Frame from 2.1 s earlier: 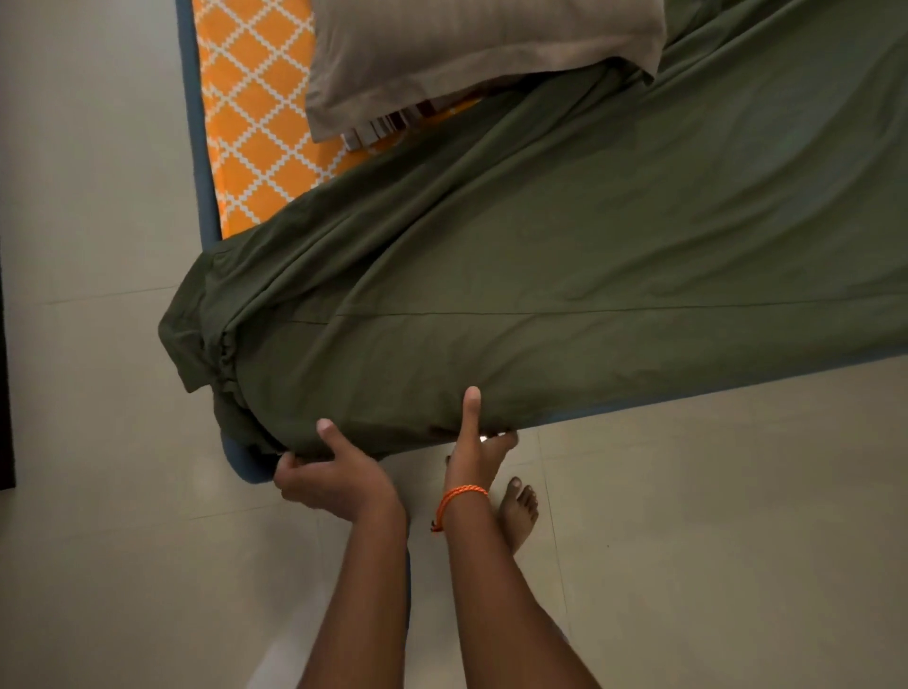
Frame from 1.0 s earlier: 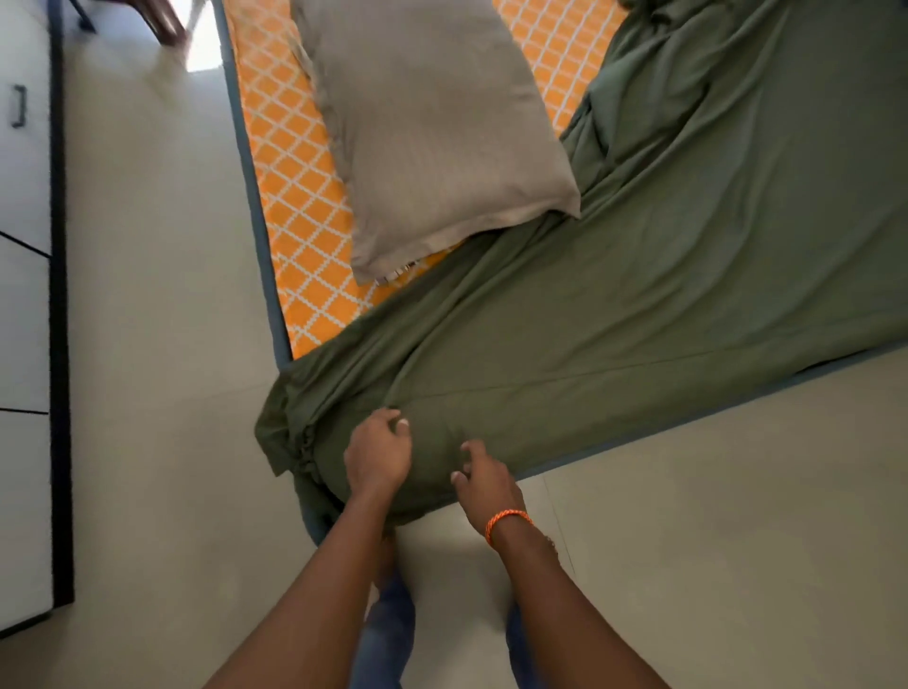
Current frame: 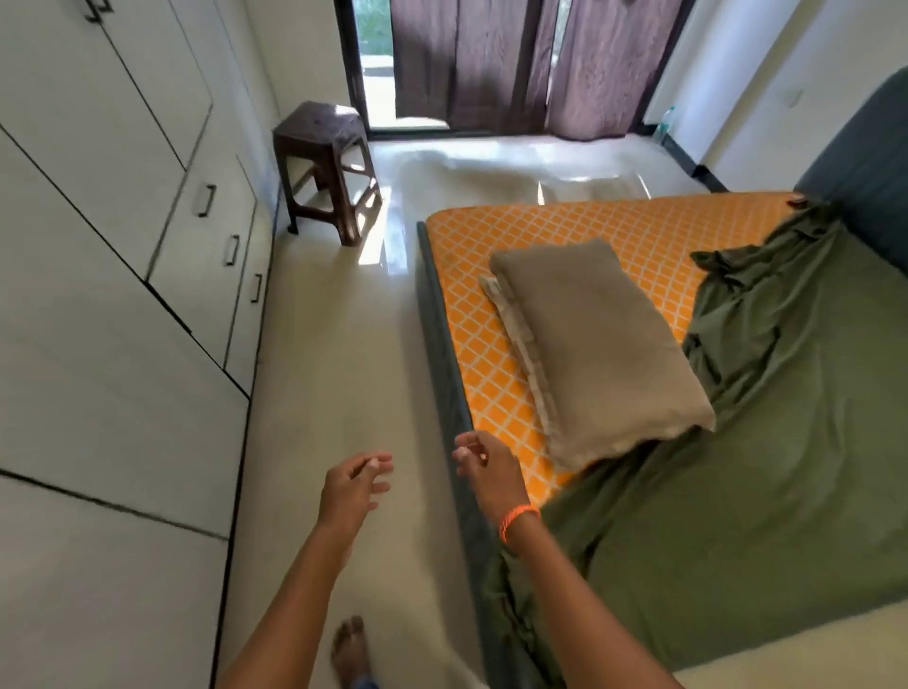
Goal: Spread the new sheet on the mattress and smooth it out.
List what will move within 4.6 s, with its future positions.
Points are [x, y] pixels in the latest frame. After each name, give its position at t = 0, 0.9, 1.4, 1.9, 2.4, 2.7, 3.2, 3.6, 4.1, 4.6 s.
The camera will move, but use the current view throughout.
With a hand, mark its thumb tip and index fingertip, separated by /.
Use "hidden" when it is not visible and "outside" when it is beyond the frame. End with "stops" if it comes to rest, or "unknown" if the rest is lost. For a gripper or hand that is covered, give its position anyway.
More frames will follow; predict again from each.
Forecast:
left hand: [371, 461]/[391, 456] [249, 177]/[260, 175] [262, 109]/[271, 106] [322, 45]/[329, 46] [392, 18]/[398, 18] [461, 16]/[467, 16] [566, 19]/[570, 20] [649, 27]/[653, 27] [746, 64]/[749, 65] [810, 113]/[812, 115]
right hand: [462, 453]/[454, 449] [297, 162]/[287, 162] [314, 90]/[307, 90] [362, 39]/[355, 36] [428, 1]/outside [488, 2]/[484, 0] [588, 12]/[586, 10] [677, 17]/[674, 14] [766, 59]/[763, 57] [819, 119]/[817, 117]

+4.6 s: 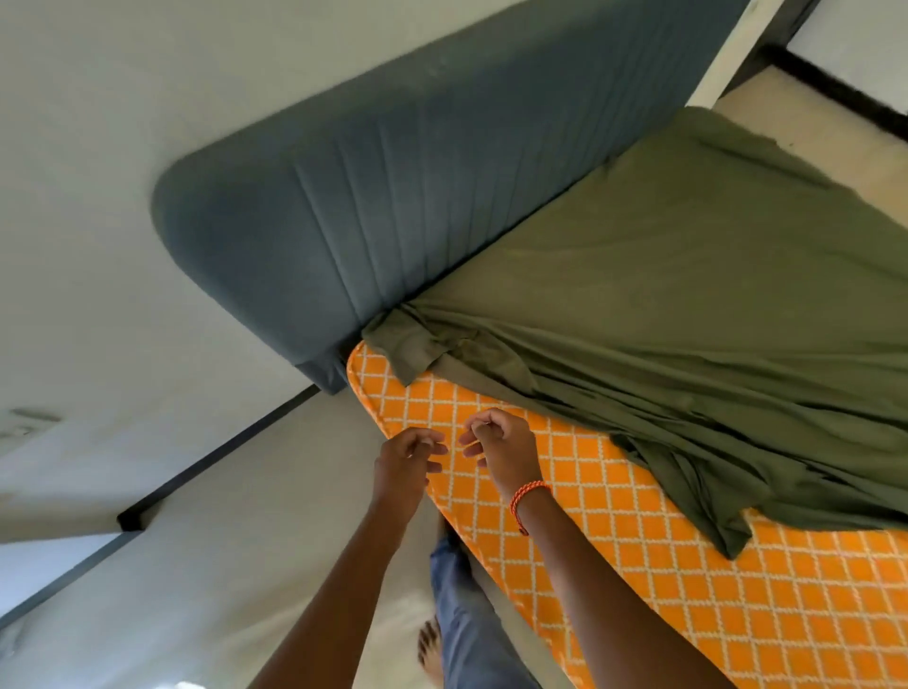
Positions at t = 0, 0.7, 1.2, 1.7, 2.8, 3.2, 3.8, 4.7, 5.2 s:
olive green bed sheet: [702, 327] [633, 322] [590, 341] [524, 373] [488, 328] [494, 396] [461, 308] [514, 363] [539, 380]
left hand: [425, 445]/[446, 442] [452, 350]/[432, 353] [431, 346]/[402, 374] [336, 406]/[344, 392] [343, 386]/[347, 385] [346, 396]/[366, 403] [355, 399]/[369, 400] [352, 407]/[362, 406] [375, 420]/[380, 436]
right hand: [480, 427]/[467, 432] [488, 353]/[513, 346] [424, 408]/[433, 410] [330, 467]/[332, 470] [339, 365]/[337, 358] [340, 378]/[340, 377] [347, 370]/[343, 363] [368, 396]/[352, 390] [401, 455]/[401, 453]

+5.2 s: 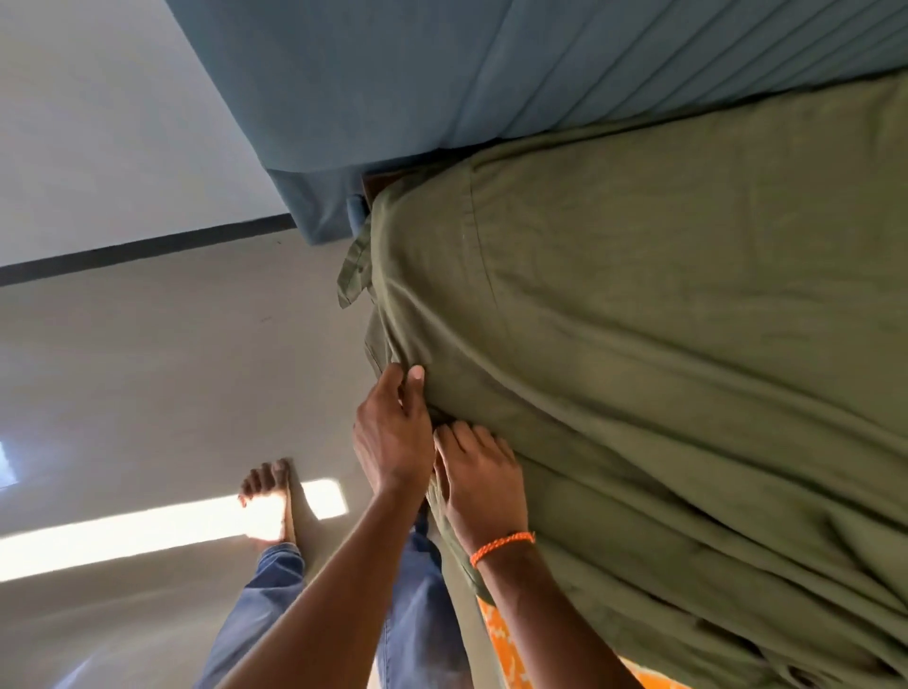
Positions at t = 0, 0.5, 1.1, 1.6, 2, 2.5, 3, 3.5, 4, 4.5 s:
olive green bed sheet: [667, 384] [651, 387] [582, 267] [608, 260] [602, 268] [581, 238] [599, 282] [725, 382] [773, 460] [837, 500]
left hand: [410, 367]/[410, 405] [345, 401]/[343, 436] [399, 372]/[409, 376] [360, 436]/[353, 431] [316, 466]/[296, 433] [402, 393]/[426, 397] [397, 399]/[421, 404] [500, 415]/[506, 393] [521, 533]/[523, 526] [551, 528]/[559, 523]
right hand: [439, 456]/[436, 448] [359, 490]/[369, 493] [356, 324]/[360, 332] [375, 393]/[387, 383] [372, 380]/[375, 367] [347, 270]/[342, 270] [367, 330]/[365, 324] [564, 399]/[571, 384] [570, 542]/[564, 522] [584, 531]/[575, 526]

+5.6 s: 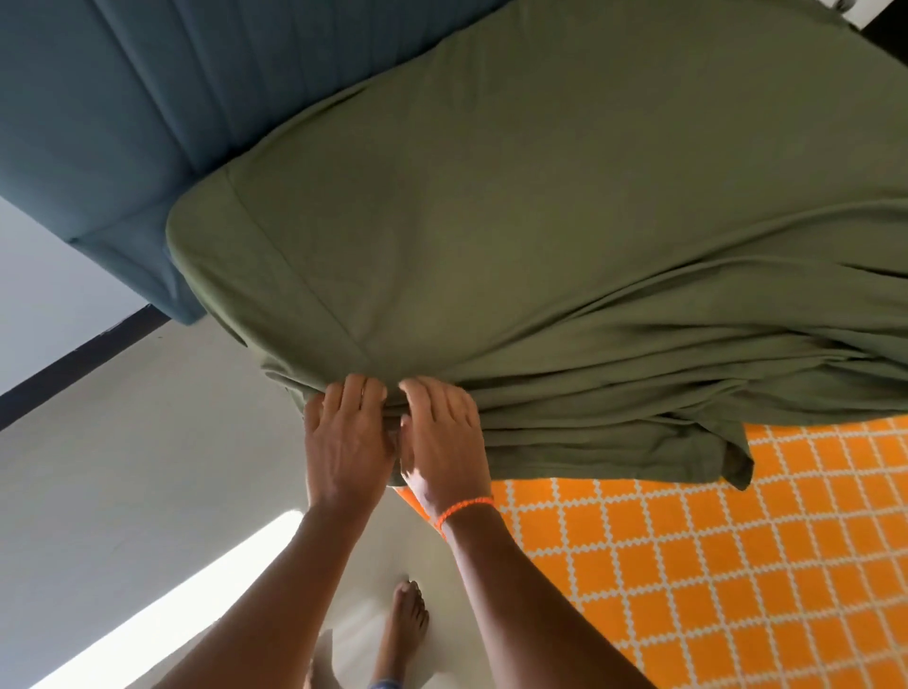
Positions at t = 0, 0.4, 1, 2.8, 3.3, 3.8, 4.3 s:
olive green bed sheet: [553, 241] [555, 279] [617, 343] [828, 493] [809, 475] outside outside
left hand: [384, 411]/[376, 413] [453, 488]/[451, 440] [455, 569]/[463, 564] outside outside outside outside
right hand: [410, 429]/[407, 390] [521, 451]/[511, 439] [514, 568]/[489, 555] unknown

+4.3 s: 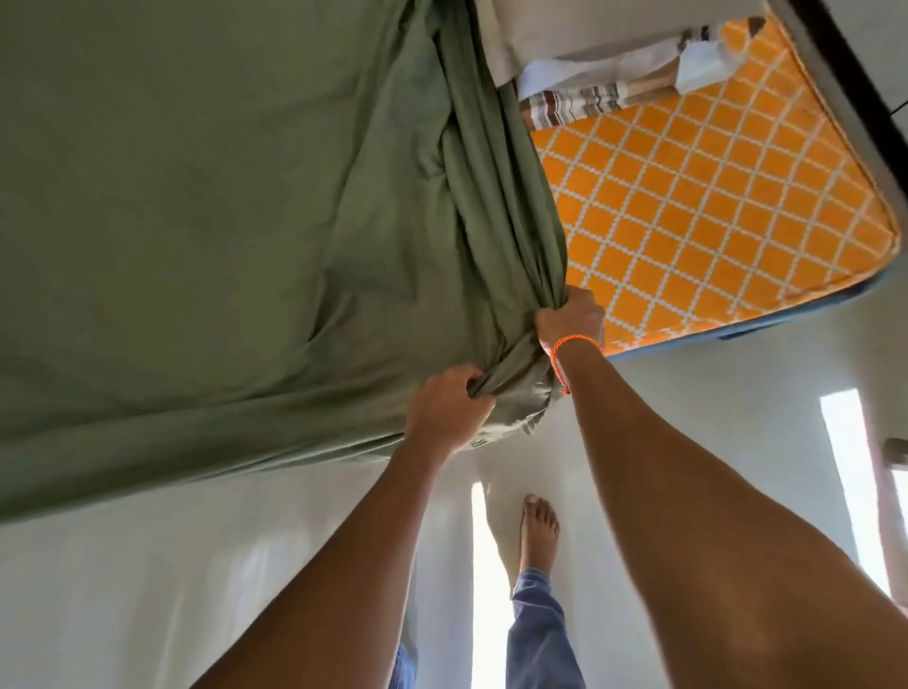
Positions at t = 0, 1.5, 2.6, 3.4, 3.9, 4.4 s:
olive green bed sheet: [270, 227] [312, 246] [80, 291] outside outside [21, 381]
left hand: [486, 400]/[483, 395] [457, 374]/[455, 374] [122, 469]/[115, 455] outside unknown
right hand: [547, 317]/[550, 302] [560, 277]/[556, 246] [167, 438]/[164, 450] [48, 510]/[34, 506] unknown

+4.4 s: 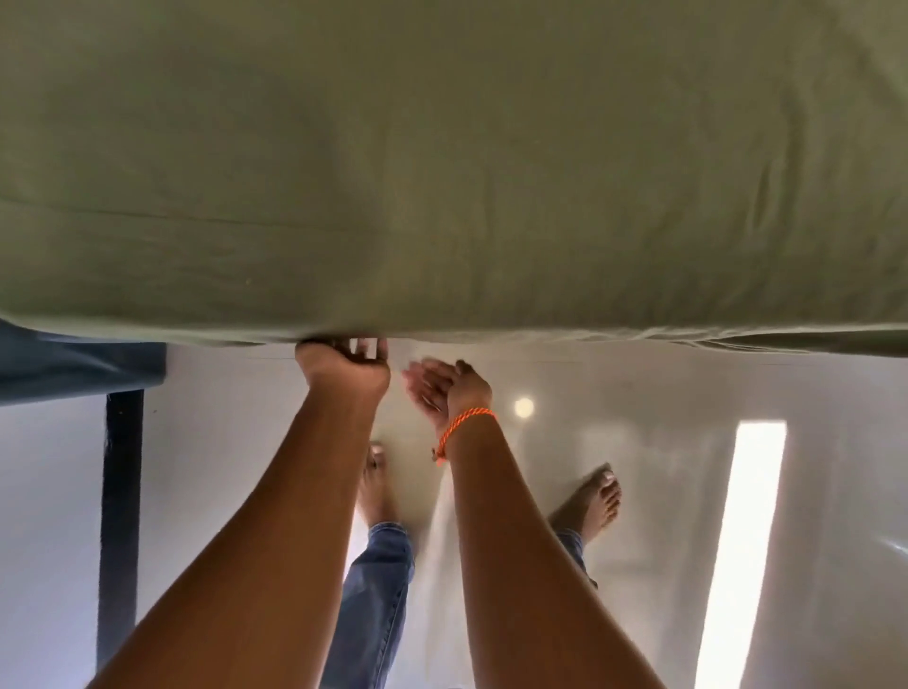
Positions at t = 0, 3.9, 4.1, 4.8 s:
olive green bed sheet: [454, 170] outside outside outside
left hand: [332, 331]/[341, 310] outside outside outside

